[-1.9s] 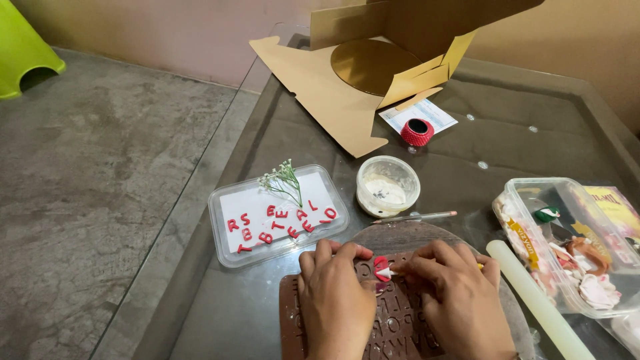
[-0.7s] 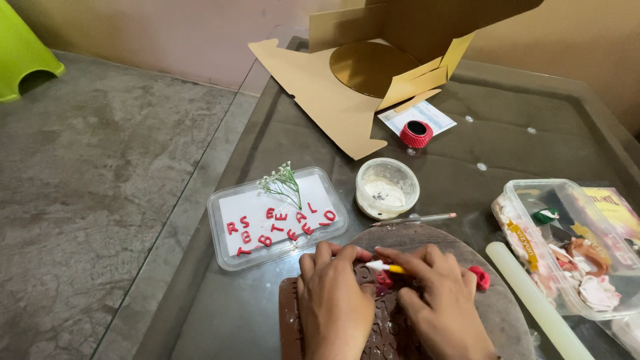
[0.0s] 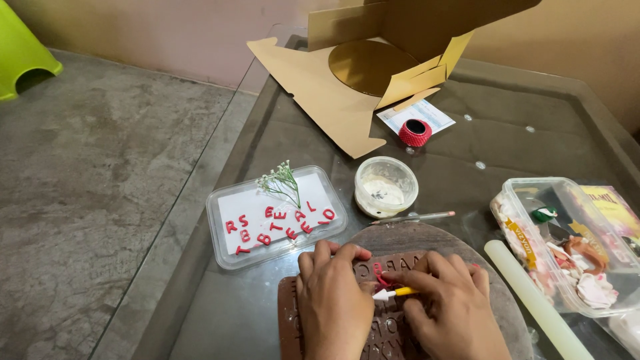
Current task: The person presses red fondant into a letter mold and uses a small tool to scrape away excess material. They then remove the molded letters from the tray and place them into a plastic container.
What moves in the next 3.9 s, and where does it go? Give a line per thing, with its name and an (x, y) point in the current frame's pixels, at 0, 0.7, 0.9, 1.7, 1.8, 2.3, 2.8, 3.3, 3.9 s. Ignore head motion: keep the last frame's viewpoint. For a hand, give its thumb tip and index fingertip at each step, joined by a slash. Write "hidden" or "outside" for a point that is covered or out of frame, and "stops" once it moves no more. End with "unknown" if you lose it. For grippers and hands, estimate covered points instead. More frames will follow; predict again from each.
brown silicone letter mold: (374, 316) (371, 314) (372, 315) (375, 315) (375, 315) (379, 318) (385, 318) (388, 318) (380, 312)
yellow sculpting tool with white tip: (412, 290) (476, 269) (482, 268) (434, 262) (447, 260) stops
red fondant letter B: (377, 268) (377, 268) (377, 268) (377, 268) (381, 271) (392, 271) (394, 270) (395, 270) (406, 270)
red fondant scrap: (384, 282) hidden hidden hidden hidden (457, 268) stops
left hand: (374, 289)/(363, 253) (370, 280)/(354, 252) (369, 282)/(354, 252) (362, 272)/(363, 270) (364, 272)/(362, 270) (377, 267)/(382, 261) (378, 270)/(384, 257) (379, 274)/(388, 259) (356, 269)/(366, 258)
right hand: (411, 307)/(397, 279) (467, 272)/(466, 255) (468, 276)/(475, 262) (442, 279)/(448, 250) (402, 280)/(406, 248) (381, 280)/(391, 255) (400, 275)/(394, 258) (408, 271)/(396, 259) (423, 277)/(404, 253)

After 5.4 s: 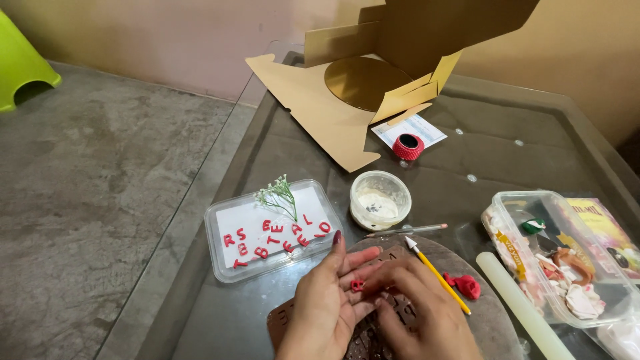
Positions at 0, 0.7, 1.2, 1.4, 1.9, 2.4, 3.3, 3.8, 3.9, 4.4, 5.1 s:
brown silicone letter mold: (362, 328) (362, 328) (362, 328) (362, 328) (362, 328) (362, 328) (362, 328) (362, 328) (362, 328) (362, 328) (368, 306)
red fondant letter B: (357, 285) (362, 278) (367, 269) (364, 268) (357, 260) (363, 264) (305, 200) stops
left hand: (335, 241)/(375, 255) (329, 234)/(366, 242) (340, 245)/(361, 231) (341, 243)/(357, 230) (349, 249)/(347, 217) (337, 236)/(351, 207) (229, 191)/(257, 175) (237, 198)/(262, 186) (239, 199)/(264, 185) (284, 213)/(301, 205) (353, 272)/(356, 257)
right hand: (381, 304)/(374, 288) (378, 296)/(375, 260) (379, 283)/(381, 248) (379, 281)/(387, 246) (381, 283)/(389, 258) (385, 272)/(383, 244) (320, 207)/(324, 203) (324, 198)/(321, 201) (325, 194)/(318, 195) (359, 186)/(346, 179) (453, 291)/(449, 274)

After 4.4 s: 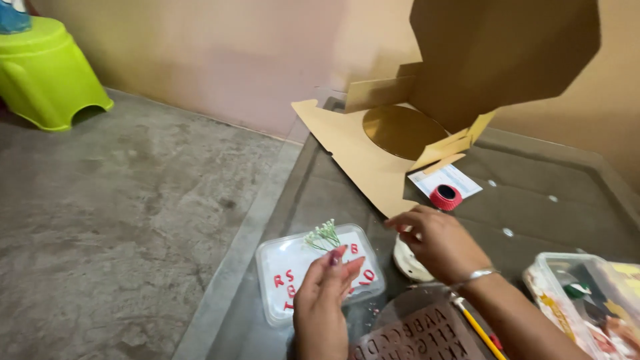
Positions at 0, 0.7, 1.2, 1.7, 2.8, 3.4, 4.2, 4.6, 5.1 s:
brown silicone letter mold: (418, 342) outside (361, 359) stops
lump of red fondant: hidden (507, 343) (482, 325) (461, 353) (456, 344) (457, 318) (457, 314) (475, 326) (466, 319)
left hand: (332, 259)/(344, 250) (397, 326)/(400, 309) (428, 318)/(431, 312) (442, 340)/(446, 339) (444, 322)/(450, 329) (445, 298)/(434, 316) (443, 290)/(434, 300) (453, 302)/(444, 312) (443, 302)/(441, 315)
right hand: (403, 236)/(390, 227) (498, 354)/(492, 334) (478, 332)/(484, 328) outside/(462, 328) (453, 359)/(460, 323) (450, 330)/(453, 298) (448, 326)/(453, 299) (457, 327)/(463, 312) (453, 319)/(453, 301)

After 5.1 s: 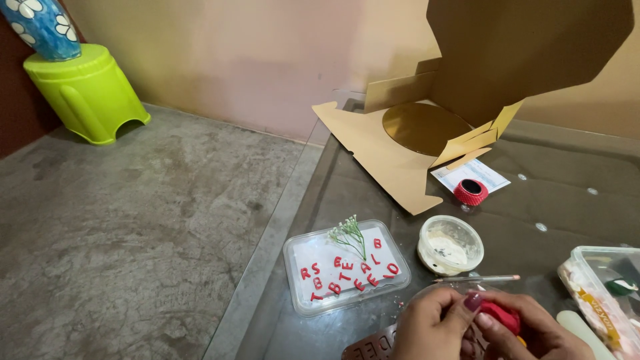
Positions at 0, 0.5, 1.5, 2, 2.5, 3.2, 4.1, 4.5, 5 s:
lump of red fondant: (500, 318) (525, 336) (531, 320) (504, 321) (470, 308) (472, 321) (536, 352) stops
small piece of red fondant: hidden hidden hidden hidden hidden hidden hidden (443, 324) (458, 338)
left hand: (474, 299)/(472, 312) (460, 300)/(470, 301) (458, 284)/(464, 268) (473, 307)/(473, 300) (450, 299)/(457, 297) (456, 305)/(462, 314) (498, 324)/(498, 338) (437, 305)/(455, 308) (456, 322)/(455, 335)
right hand: (488, 319)/(487, 300) (539, 311)/(517, 328) (526, 324)/(531, 308) (513, 321)/(509, 305) (475, 324)/(472, 297) (481, 338)/(474, 295) outside/(529, 328) (537, 343)/(538, 326) (543, 328)/(547, 317)

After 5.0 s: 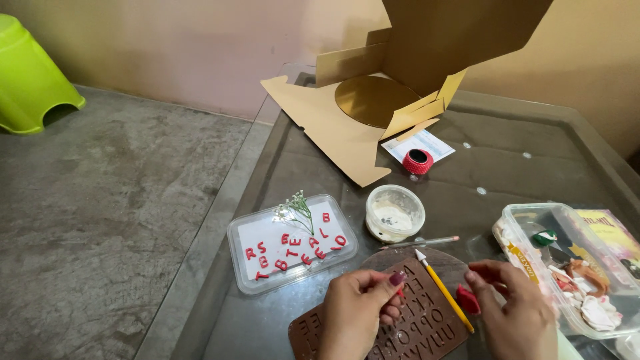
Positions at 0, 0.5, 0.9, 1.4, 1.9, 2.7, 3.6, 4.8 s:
brown silicone letter mold: (382, 323) (382, 323) (380, 322) (377, 315) (374, 299) (374, 299) (377, 313) (377, 313)
small piece of red fondant: (400, 290) (426, 278) (417, 287) (419, 297) (417, 249) (391, 215) hidden hidden
left hand: (398, 276)/(398, 288) (395, 277)/(406, 289) (354, 315)/(319, 290) (348, 281)/(351, 256) (344, 237)/(348, 213) (366, 231)/(360, 217) (386, 332)/(379, 306) (365, 334)/(380, 309)
right hand: (471, 274)/(475, 264) (439, 281)/(431, 270) (430, 291)/(426, 286) (427, 300)/(422, 289) (426, 253)/(421, 249) (390, 215)/(394, 210) (410, 342)/(406, 334) (411, 348)/(402, 337)

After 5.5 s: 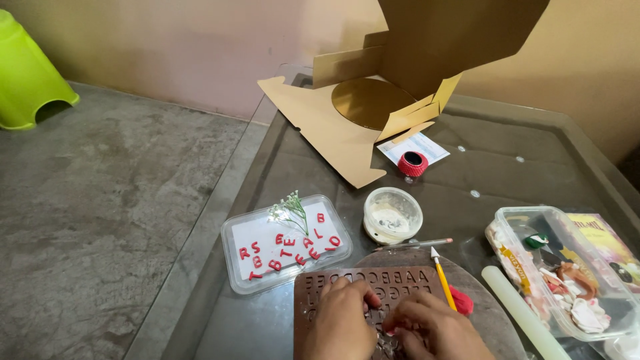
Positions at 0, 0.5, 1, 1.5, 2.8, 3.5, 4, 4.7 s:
small piece of red fondant: (390, 332) (387, 330) (387, 336) (404, 343) (405, 347) stops
left hand: (364, 329)/(373, 307) (365, 331)/(368, 308) (364, 329)/(365, 304) (366, 325)/(366, 307) (400, 353)/(373, 306) (404, 351)/(368, 285) (414, 326)/(375, 307) (367, 331)/(375, 308)
right hand: (406, 336)/(390, 326) (391, 342)/(384, 310) (387, 341)/(380, 312) (415, 348)/(404, 336) (414, 321)/(419, 313) (457, 318)/(464, 297) (456, 334)/(466, 296) (448, 310)/(446, 319)

